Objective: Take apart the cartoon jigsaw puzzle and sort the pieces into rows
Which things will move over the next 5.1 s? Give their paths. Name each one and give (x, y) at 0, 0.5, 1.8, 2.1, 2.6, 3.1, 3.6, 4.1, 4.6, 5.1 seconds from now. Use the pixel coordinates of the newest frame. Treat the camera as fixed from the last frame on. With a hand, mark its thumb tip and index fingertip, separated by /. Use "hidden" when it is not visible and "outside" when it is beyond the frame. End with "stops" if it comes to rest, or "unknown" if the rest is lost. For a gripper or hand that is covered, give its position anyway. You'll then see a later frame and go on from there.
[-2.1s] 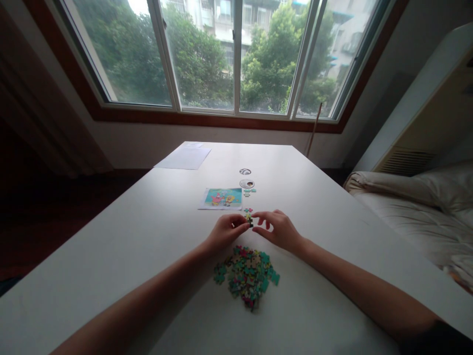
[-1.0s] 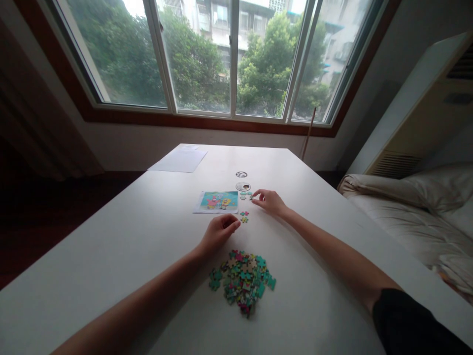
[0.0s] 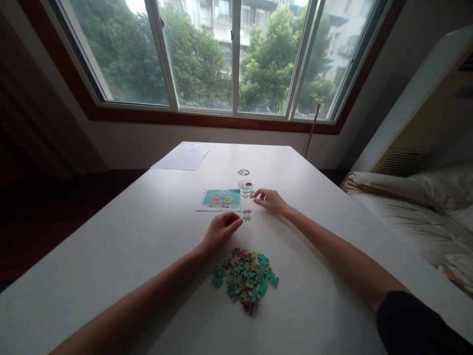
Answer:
teal puzzle piece: hidden (264, 261) (254, 224) (251, 227) (255, 223) (263, 211) (262, 196) (258, 192) stops
left hand: (243, 221)/(240, 226) (244, 221)/(241, 226) (251, 228)/(250, 231) (249, 226)/(247, 229) (247, 225)/(246, 230) (244, 221)/(242, 227) stops
right hand: (255, 202)/(254, 200) (270, 270)/(269, 261) (257, 224)/(257, 227) (255, 232)/(255, 227) (259, 228)/(259, 221) (267, 216)/(266, 210) (265, 198)/(264, 195) (259, 193)/(260, 191) (260, 193)/(260, 192) (278, 282)/(278, 270)

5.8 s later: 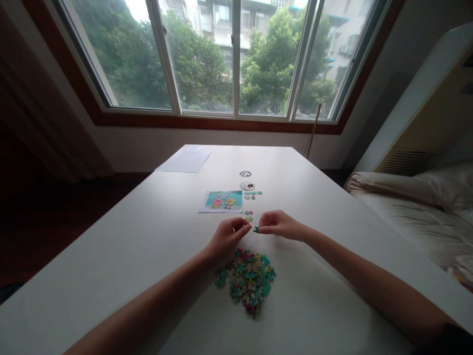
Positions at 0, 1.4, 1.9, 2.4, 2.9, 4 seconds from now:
teal puzzle piece: (257, 230) (261, 215) (260, 214) (269, 191) (266, 192) (265, 192)
right hand: (260, 232)/(263, 230) (262, 221)/(262, 214) (263, 219)/(262, 213) (269, 193)/(269, 191) (267, 193)/(266, 192) (265, 189)/(263, 189)

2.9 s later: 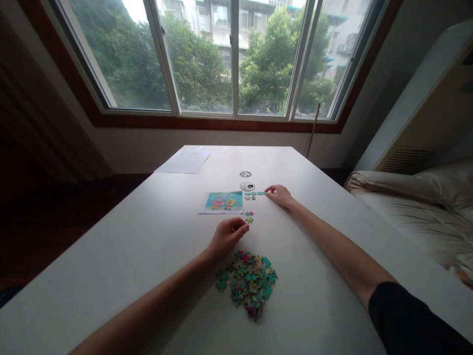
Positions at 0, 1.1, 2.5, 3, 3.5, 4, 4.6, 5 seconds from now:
light green patterned puzzle piece: hidden hidden (257, 241) (257, 239) (256, 232) (258, 228) (257, 205) (249, 203)
left hand: (249, 226)/(247, 232) (249, 226)/(247, 232) (248, 251)/(250, 254) (256, 238)/(255, 243) (257, 236)/(254, 241) (256, 234)/(254, 239) (248, 230)/(247, 235) (247, 230)/(246, 235)
right hand: (268, 193)/(266, 192) (265, 190)/(264, 190) (262, 245)/(265, 241) (266, 240)/(264, 240) (263, 241)/(261, 230) (264, 234)/(261, 225) (261, 207)/(260, 203) (250, 204)/(250, 202)

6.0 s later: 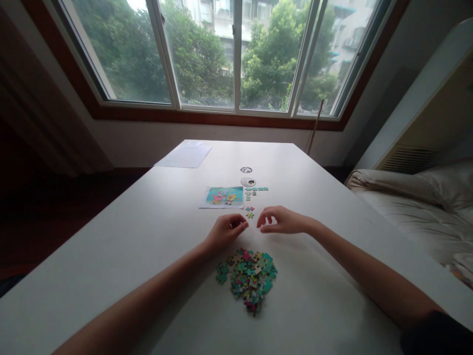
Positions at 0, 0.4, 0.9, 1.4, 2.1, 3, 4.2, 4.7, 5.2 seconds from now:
teal puzzle piece: (268, 259) (269, 257) (273, 249) (257, 228) (253, 225) (260, 213) (274, 189) stops
right hand: (263, 231)/(259, 228) (273, 262)/(269, 253) (277, 258)/(274, 247) (262, 231)/(264, 231) (259, 225)/(259, 228) (264, 213)/(265, 216) (275, 189)/(274, 187) (272, 188)/(272, 187) (262, 240)/(260, 238)

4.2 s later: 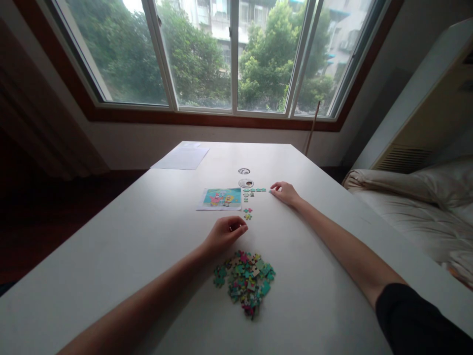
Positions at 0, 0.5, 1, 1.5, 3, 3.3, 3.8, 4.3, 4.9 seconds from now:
yellow and red puzzle piece: hidden hidden hidden hidden (253, 232) (251, 233) (249, 223) (259, 210) (256, 216)
right hand: (273, 190)/(272, 188) (270, 189)/(270, 188) (260, 242)/(258, 240) (261, 268)/(258, 262) (253, 233)/(249, 225) (252, 232)/(250, 224) (254, 223)/(255, 227) (265, 209)/(264, 213) (258, 217)/(257, 217)

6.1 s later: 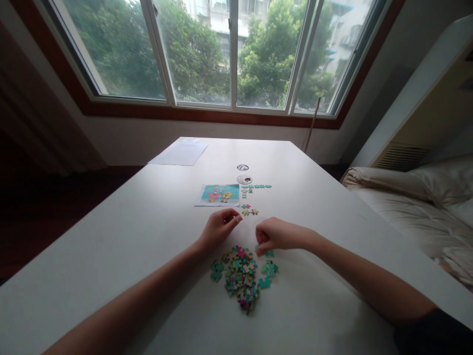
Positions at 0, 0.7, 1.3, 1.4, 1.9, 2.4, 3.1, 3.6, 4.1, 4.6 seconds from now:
pale green multicolored puzzle piece: (258, 250) (249, 219) (247, 217) (247, 216) (260, 199) (261, 193) (257, 191) stops
teal puzzle piece: (270, 253) (270, 253) (270, 253) (270, 253) (270, 253) (270, 253) (270, 253) (267, 252) (254, 222) (249, 226)
left hand: (241, 217)/(241, 222) (245, 223)/(246, 226) (246, 221)/(245, 227) (246, 220)/(245, 226) (244, 220)/(244, 226) (244, 220)/(244, 226) (245, 220)/(244, 226) (245, 220)/(244, 225) (247, 222)/(247, 227) (249, 223)/(248, 229)
right hand: (260, 256)/(263, 247) (251, 222)/(252, 216) (250, 226)/(249, 216) (252, 223)/(251, 215) (263, 204)/(263, 198) (262, 193)/(260, 192) (258, 194)/(257, 192) (275, 259)/(273, 253) (259, 227)/(255, 218) (253, 231)/(250, 220)

